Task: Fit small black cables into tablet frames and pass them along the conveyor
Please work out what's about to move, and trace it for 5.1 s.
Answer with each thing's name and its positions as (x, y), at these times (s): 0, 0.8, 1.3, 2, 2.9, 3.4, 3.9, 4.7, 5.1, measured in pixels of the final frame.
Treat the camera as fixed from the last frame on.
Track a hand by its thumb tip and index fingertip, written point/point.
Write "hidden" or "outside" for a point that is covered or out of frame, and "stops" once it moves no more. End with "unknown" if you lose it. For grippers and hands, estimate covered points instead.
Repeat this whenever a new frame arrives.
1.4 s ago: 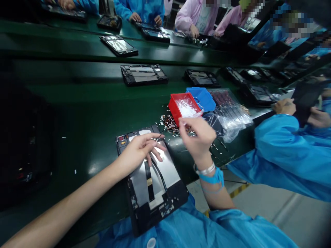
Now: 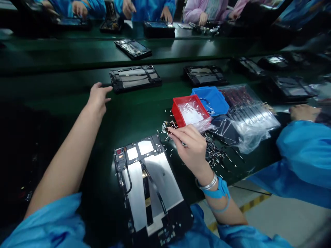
open tablet frame: (135, 77) (166, 75) (169, 77) (145, 72) (135, 206) (132, 202) (135, 196) (139, 191) (142, 189)
small black cable: (167, 129) (169, 128) (175, 128) (184, 123) (116, 209) (121, 200) (123, 198) (123, 197) (125, 192)
left hand: (113, 89)/(106, 82) (141, 74)/(139, 76) (160, 84)/(154, 81) (135, 82)/(137, 80) (110, 225)/(109, 218) (115, 231)/(116, 212) (115, 228)/(117, 211) (105, 225)/(119, 210) (124, 228)/(127, 202)
right hand: (173, 133)/(164, 129) (178, 132)/(168, 130) (183, 132)/(173, 129) (189, 131)/(181, 128) (116, 203)/(123, 194) (122, 192)/(122, 192) (126, 185)/(127, 188) (123, 182)/(124, 183) (125, 181)/(125, 183)

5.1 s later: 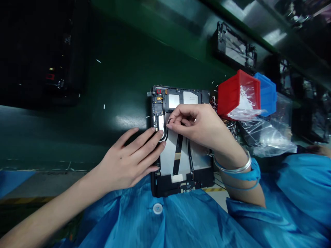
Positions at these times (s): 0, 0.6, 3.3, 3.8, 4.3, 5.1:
open tablet frame: (181, 140) (180, 139) outside stops
open tablet frame: (236, 47) (236, 47) (225, 34) (276, 4) (202, 126) (183, 126)
small black cable: (165, 135) (165, 127) hidden hidden hidden hidden
left hand: (156, 164)/(165, 145) (158, 167)/(166, 146) (211, 14)/(206, 16) outside (189, 215)/(182, 194) (174, 110)/(159, 84)
right hand: (169, 125)/(169, 127) (169, 121)/(168, 123) (209, 132)/(209, 119) (210, 135)/(205, 124) (242, 115)/(218, 102) (206, 124)/(209, 106)

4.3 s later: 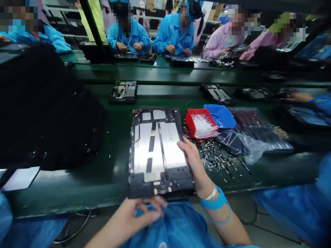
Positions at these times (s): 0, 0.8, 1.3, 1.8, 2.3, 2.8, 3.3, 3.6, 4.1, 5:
open tablet frame: (159, 150) (158, 154) (163, 175) (164, 178) (164, 178) (164, 178) (164, 178) (164, 178) (164, 178) (162, 175)
small black cable: hidden hidden hidden (222, 153) (182, 150) (175, 148) (171, 147) (170, 146) (156, 128) (144, 171)
left hand: (158, 214)/(158, 205) (143, 146)/(137, 134) (147, 171)/(139, 158) unknown
right hand: (175, 138)/(170, 134) (171, 148)/(176, 136) (193, 167)/(190, 155) (223, 151)/(220, 154) (184, 141)/(184, 143) (176, 148)/(174, 149) (173, 149)/(170, 150) (170, 148)/(167, 149) (188, 124)/(189, 120) (145, 163)/(148, 159)

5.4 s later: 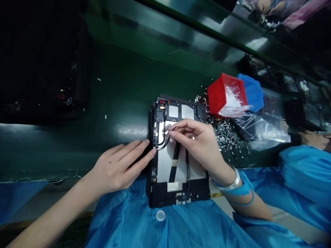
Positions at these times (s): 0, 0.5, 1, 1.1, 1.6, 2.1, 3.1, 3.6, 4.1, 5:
open tablet frame: (179, 152) (178, 151) (178, 151) (178, 151) (178, 153) (178, 153) (146, 148) hidden hidden (119, 15)
small black cable: (163, 144) (163, 141) (166, 138) (165, 138) (165, 132) (165, 131) hidden hidden hidden hidden
small black cable: hidden hidden hidden hidden hidden hidden hidden (230, 133) (244, 124) (218, 121)
left hand: (141, 160)/(153, 151) (139, 157)/(154, 150) (150, 164)/(163, 150) (154, 169)/(163, 150) (155, 168)/(161, 155) (155, 169)/(163, 154) unknown
right hand: (168, 132)/(169, 132) (172, 131)/(172, 132) (170, 124)/(170, 122) (168, 125)/(170, 126) (166, 123)/(169, 124) (166, 123)/(169, 125) (207, 150)/(205, 128) (235, 135)/(231, 135) (244, 124)/(241, 127) (224, 124)/(217, 123)

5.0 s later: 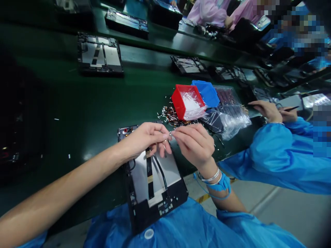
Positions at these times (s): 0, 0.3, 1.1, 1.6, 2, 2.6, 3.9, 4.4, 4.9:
open tablet frame: (153, 176) (153, 176) (153, 176) (153, 176) (153, 176) (149, 171) (150, 167) stops
small black cable: (171, 134) (172, 130) (171, 126) (166, 121) (147, 156) (130, 171) (133, 155) stops
left hand: (176, 137)/(168, 140) (172, 134)/(174, 136) (165, 136)/(174, 128) (164, 129)/(169, 122) (119, 154)/(125, 142) (113, 193)/(125, 179) (129, 197)/(135, 175) (128, 199)/(136, 174) (130, 197)/(137, 176)
right hand: (177, 134)/(169, 136) (176, 131)/(169, 131) (176, 124)/(170, 127) (176, 118)/(167, 116) (149, 151)/(153, 151) (133, 165)/(133, 165) (134, 147)/(134, 144) (133, 145)/(134, 145) (138, 150)/(136, 151)

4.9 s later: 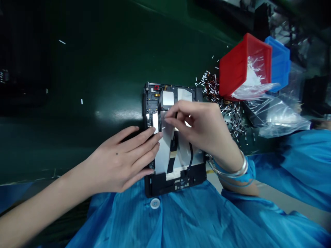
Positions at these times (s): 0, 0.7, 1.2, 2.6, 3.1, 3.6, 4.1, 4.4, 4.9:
open tablet frame: (174, 139) (174, 140) (174, 138) hidden outside stops
open tablet frame: outside outside outside outside outside outside (146, 111) (153, 112) (203, 141)
right hand: (167, 118)/(164, 118) (208, 94)/(203, 92) (166, 134)/(160, 120) (207, 117)/(197, 107) (213, 116)/(207, 112) (228, 110)/(221, 107) (203, 115)/(197, 108) (183, 118)/(191, 93) (203, 143)/(201, 123)

